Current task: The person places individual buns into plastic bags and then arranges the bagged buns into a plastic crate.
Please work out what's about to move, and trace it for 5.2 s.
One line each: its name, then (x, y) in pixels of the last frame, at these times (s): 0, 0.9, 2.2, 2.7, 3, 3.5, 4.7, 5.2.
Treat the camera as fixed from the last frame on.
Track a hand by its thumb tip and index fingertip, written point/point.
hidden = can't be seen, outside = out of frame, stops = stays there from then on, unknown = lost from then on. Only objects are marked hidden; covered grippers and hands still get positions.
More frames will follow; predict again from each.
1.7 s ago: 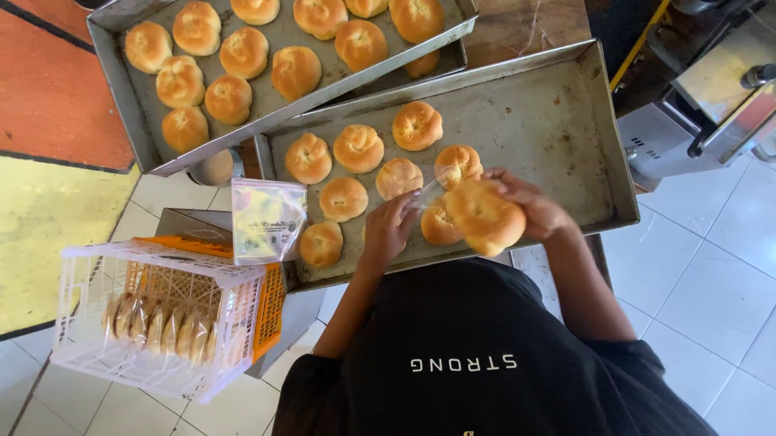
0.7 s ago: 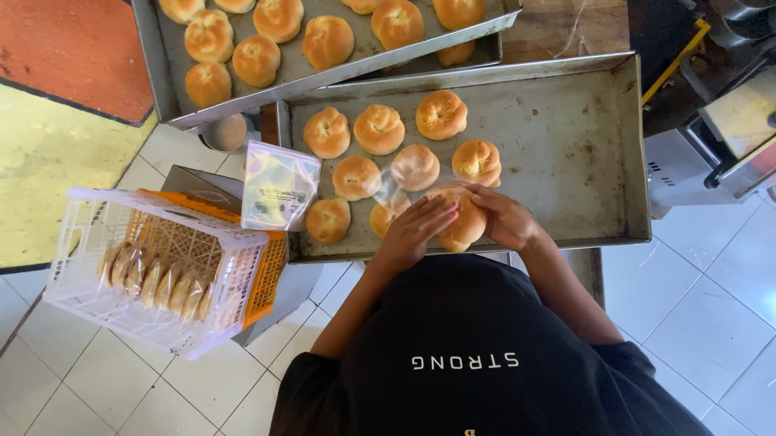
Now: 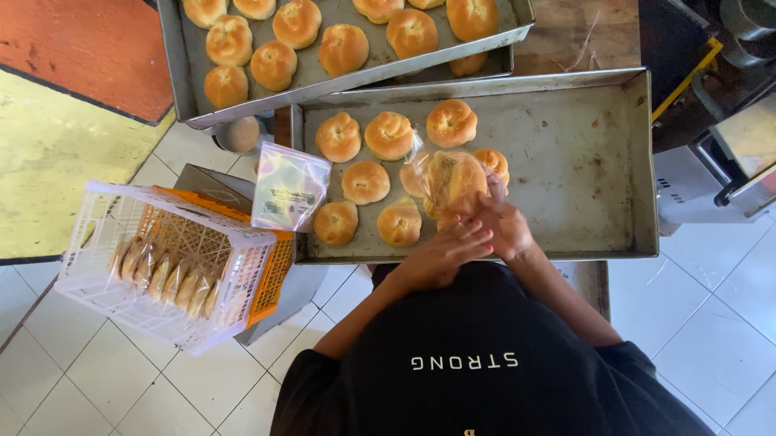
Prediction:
golden round bun: (453, 185) (443, 215) (454, 221) (457, 224) (449, 224) (453, 243) (340, 273) (265, 298)
clear plastic bag: (446, 182) (456, 217) (467, 202) (459, 197) (455, 203) (454, 223) (340, 258) (260, 287)
left hand: (457, 259)/(487, 245) (429, 212)/(428, 184) (435, 209)/(480, 220) (390, 187)/(433, 165) (403, 184)/(428, 173) (434, 204)/(446, 181) (285, 249)/(283, 221) (200, 301)/(196, 270)
right hand: (482, 194)/(480, 168) (455, 241)/(452, 188) (526, 230)/(515, 185) (498, 196)/(496, 191) (496, 201)/(497, 202) (465, 198)/(469, 184) (422, 183)/(407, 180) (295, 240)/(285, 233)

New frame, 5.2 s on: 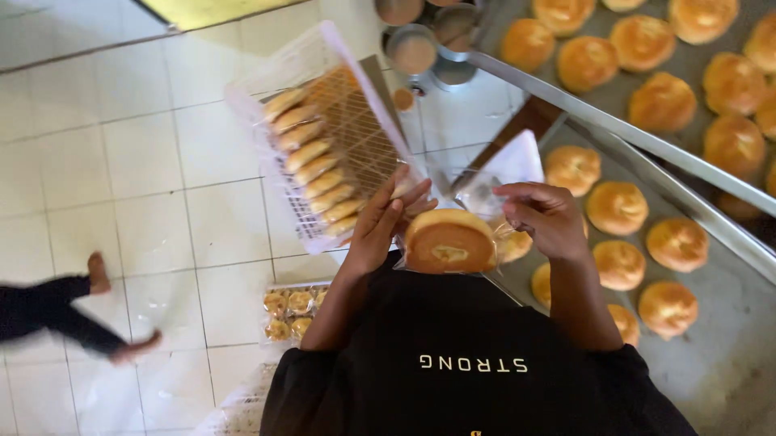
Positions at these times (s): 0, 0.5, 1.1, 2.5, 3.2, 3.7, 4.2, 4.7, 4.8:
golden round bun: (450, 241) (386, 230) (352, 160) (384, 166) (367, 170) stops
clear plastic bag: (452, 228) (385, 224) (348, 162) (384, 166) (367, 170) stops
left hand: (397, 201)/(404, 166) (340, 196)/(339, 198) (329, 172)/(322, 143) (391, 177)/(387, 153) (340, 284)/(377, 303) (362, 338)/(386, 336) (334, 260)/(337, 244) (410, 196)/(401, 177) (443, 176)/(434, 154)
right hand: (507, 208)/(501, 194) (449, 193)/(434, 194) (375, 158)/(366, 138) (459, 100)/(445, 85) (474, 96)/(474, 84) unknown

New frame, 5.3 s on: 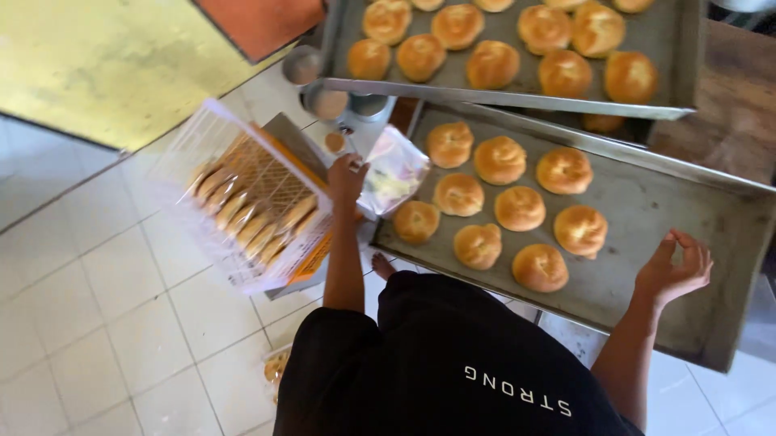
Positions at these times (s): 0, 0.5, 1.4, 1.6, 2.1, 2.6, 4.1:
clear plastic bag: hidden hidden hidden hidden (363, 155) (374, 105) (539, 144)
left hand: (370, 164)/(359, 155) (353, 142)/(349, 137) (332, 127)/(333, 118) (342, 129)/(338, 121) (346, 116)/(340, 114) (369, 129)/(364, 111) (506, 182)/(516, 175)
right hand: (674, 244)/(671, 235) (700, 267)/(703, 262) (760, 347)/outside outside unknown

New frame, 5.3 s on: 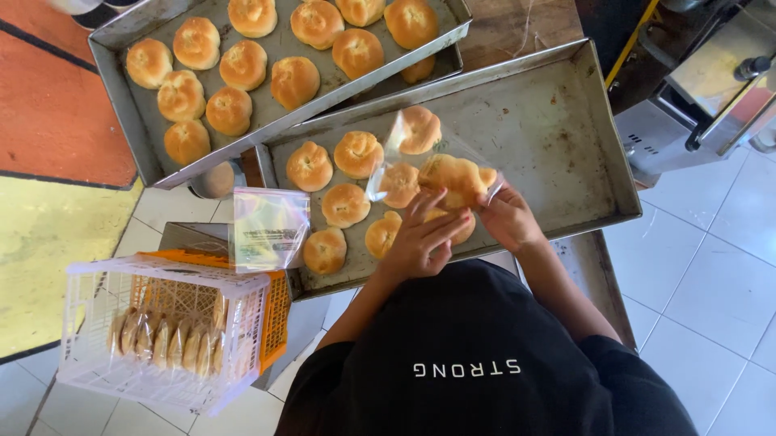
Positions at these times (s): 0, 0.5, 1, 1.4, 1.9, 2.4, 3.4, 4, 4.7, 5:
golden bun with a knob: (456, 182) (444, 204) (443, 224) (440, 218) (428, 223) (431, 224) (440, 219) (428, 216) (438, 231) (447, 230)
clear plastic bag: (430, 167) (431, 202) (445, 224) (446, 219) (448, 224) (446, 223) (445, 192) (434, 198) (442, 225) (451, 227)
left hand: (445, 238)/(467, 216) (394, 200)/(379, 176) (415, 227)/(424, 202) (415, 218)/(420, 199) (421, 226)/(424, 211) (415, 221)/(430, 198) (404, 197)/(435, 193) (374, 189)/(380, 187) (428, 208)/(434, 184) (444, 215)/(448, 188)
right hand: (484, 196)/(473, 177) (475, 195)/(469, 180) (458, 209)/(448, 200) (464, 220)/(450, 189) (450, 217)/(436, 197) (451, 222)/(443, 199) (481, 186)/(479, 183) (476, 186)/(472, 188) (443, 193)/(442, 182) (460, 188)/(460, 187)

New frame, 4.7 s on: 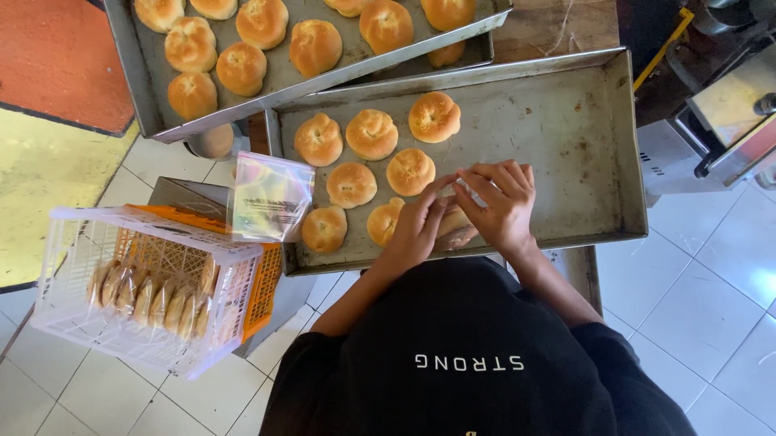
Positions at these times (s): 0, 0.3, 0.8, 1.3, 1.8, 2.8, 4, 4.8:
golden bun with a knob: (455, 225) (463, 225) (447, 236) (388, 271) (310, 307) (115, 333) (182, 289) (225, 266)
clear plastic bag: (455, 218) (464, 220) (459, 218) (387, 247) (307, 298) (112, 336) (182, 289) (225, 266)
left hand: (442, 198)/(452, 174) (458, 207)/(465, 180) (411, 191)/(422, 165) (328, 227)/(335, 197) (235, 296)/(242, 270) (108, 358)/(91, 358) (191, 300)/(175, 292) (226, 282)/(214, 262)
right hand: (460, 185)/(461, 173) (478, 182)/(479, 180) (653, 142)/(646, 153) (432, 239)/(432, 210) (360, 250)/(346, 241) (126, 303)/(112, 292) (228, 204)/(210, 190) (240, 210)/(237, 204)

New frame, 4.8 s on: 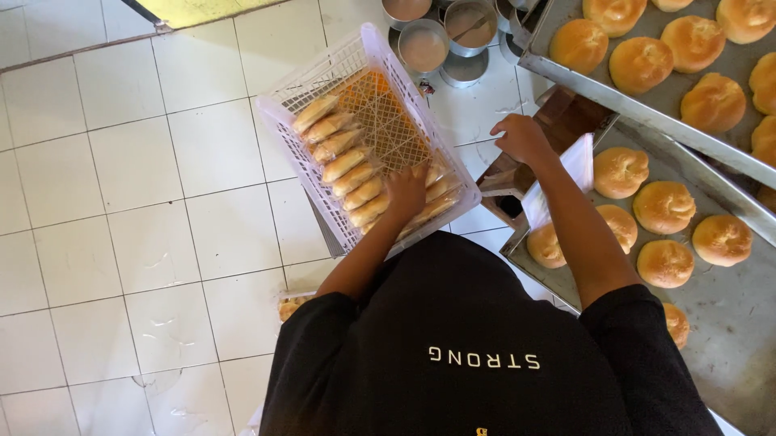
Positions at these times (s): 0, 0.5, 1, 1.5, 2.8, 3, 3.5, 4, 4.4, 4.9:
golden round bun: (673, 326) (673, 326) (673, 326) (673, 326) (652, 313) (655, 312) (658, 313) (746, 323) (770, 309) outside
clear plastic bag: hidden hidden hidden hidden (587, 126) (630, 139) (722, 279) (741, 245) outside outside
left hand: (419, 185)/(424, 161) (441, 172)/(421, 162) (441, 181)/(423, 158) (545, 154)/(532, 144) (566, 141)/(563, 136) (602, 181)/(598, 160) (711, 285)/(710, 281) (714, 255)/(719, 248) (728, 278)/(756, 267) outside
right hand: (495, 142)/(494, 134) (496, 139)/(497, 131) (506, 144)/(505, 135) (616, 198)/(621, 188) (666, 304)/(661, 305) (666, 302)/(662, 306) (652, 307)/(657, 303) (756, 326)/(727, 304) outside/(747, 293) outside/(757, 290)

